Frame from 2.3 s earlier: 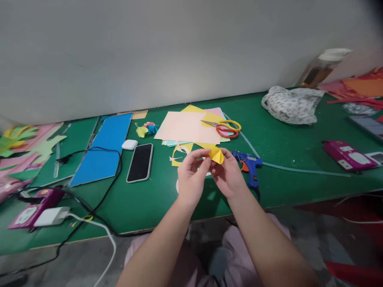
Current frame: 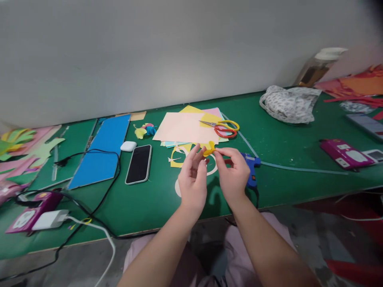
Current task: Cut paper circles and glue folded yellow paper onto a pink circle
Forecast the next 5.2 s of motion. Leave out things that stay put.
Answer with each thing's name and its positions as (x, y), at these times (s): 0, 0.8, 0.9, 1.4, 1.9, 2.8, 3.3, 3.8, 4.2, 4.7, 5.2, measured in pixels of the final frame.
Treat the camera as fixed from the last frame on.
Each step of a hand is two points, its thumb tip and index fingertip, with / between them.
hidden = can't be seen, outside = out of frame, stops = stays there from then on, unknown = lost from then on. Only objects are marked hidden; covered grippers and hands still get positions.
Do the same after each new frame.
left hand: (205, 161)/(199, 146) (205, 167)/(187, 146) (205, 167)/(187, 145) (210, 170)/(191, 147) (207, 167)/(186, 146) (213, 169)/(195, 146) (214, 170)/(196, 149) (201, 164)/(189, 147) (204, 162)/(195, 143) (218, 173)/(210, 149) (209, 167)/(201, 148)

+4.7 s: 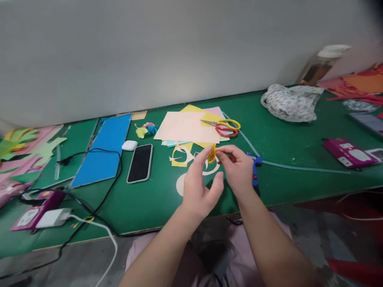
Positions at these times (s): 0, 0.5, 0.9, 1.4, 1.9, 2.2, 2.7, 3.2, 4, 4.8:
left hand: (219, 172)/(212, 148) (210, 166)/(202, 147) (201, 157)/(204, 153) (206, 158)/(208, 152) (205, 158)/(205, 153) (203, 157)/(202, 152) (206, 159)/(205, 152) (206, 160)/(208, 155) (207, 161)/(210, 158) (207, 161)/(208, 155)

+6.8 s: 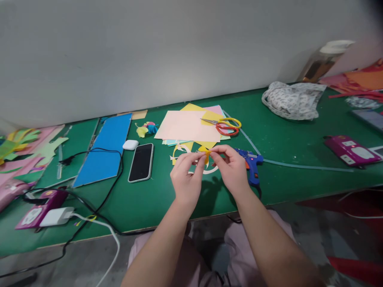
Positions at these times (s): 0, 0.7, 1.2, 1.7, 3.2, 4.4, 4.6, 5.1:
folded yellow paper: (208, 156) (201, 161) (196, 160) (198, 166) (200, 167) (198, 164) stops
left hand: (203, 157)/(205, 154) (197, 160)/(198, 159) (192, 160)/(192, 161) (197, 165)/(198, 165) (200, 166)/(200, 168) (196, 165)/(193, 156) (197, 166)/(186, 153) (197, 164)/(188, 151)
right hand: (211, 152)/(209, 152) (206, 157)/(203, 158) (206, 155)/(202, 155) (201, 162)/(196, 163) (203, 164)/(200, 163) stops

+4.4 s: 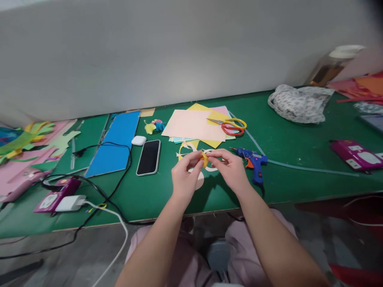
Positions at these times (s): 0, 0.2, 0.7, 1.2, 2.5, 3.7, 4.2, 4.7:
left hand: (203, 161)/(200, 152) (204, 161)/(194, 149) (204, 160)/(196, 147) (206, 161)/(208, 158) (201, 158)/(201, 157) (205, 159)/(202, 156) stops

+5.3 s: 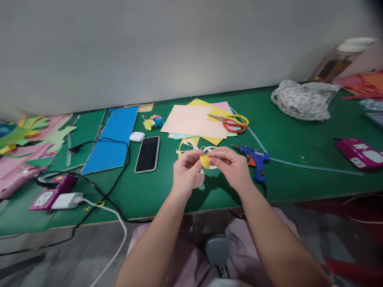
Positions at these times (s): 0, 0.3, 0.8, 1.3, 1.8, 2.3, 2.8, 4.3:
folded yellow paper: (205, 161) (206, 161) (205, 161) (201, 160) (204, 165) (202, 164) (202, 168) (165, 154)
pale pink paper circle: (199, 179) (199, 179) (199, 179) (199, 179) hidden hidden hidden (186, 142)
left hand: (206, 159)/(202, 154) (207, 159)/(203, 155) (206, 159)/(202, 153) (204, 159)/(200, 150) (207, 162)/(207, 151) (205, 162)/(204, 151) (208, 166)/(206, 153) (152, 136)/(156, 134)
right hand: (210, 159)/(208, 157) (210, 158)/(208, 158) (209, 160)/(207, 157) (214, 155)/(212, 151) (208, 162)/(207, 159) (211, 162)/(209, 155) (207, 167)/(205, 163) (191, 150)/(182, 147)

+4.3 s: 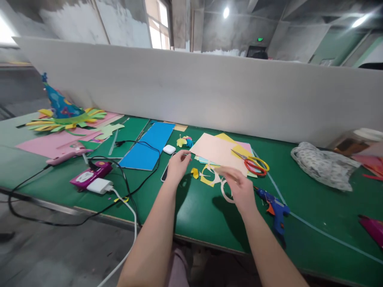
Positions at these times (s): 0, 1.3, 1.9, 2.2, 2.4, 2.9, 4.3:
pale pink paper circle: (223, 171) (212, 169) stops
left hand: (192, 155)/(192, 154) (207, 166)/(207, 163) (215, 171)/(207, 160) (215, 170)/(208, 162) (215, 170)/(210, 164) (214, 171)/(212, 164) (211, 171)/(210, 164)
right hand: (225, 178)/(218, 173) (218, 166)/(218, 173) (219, 166)/(219, 169) (218, 168)/(223, 161) (219, 169)/(222, 162) (218, 169)/(222, 162) (218, 168)/(218, 171)

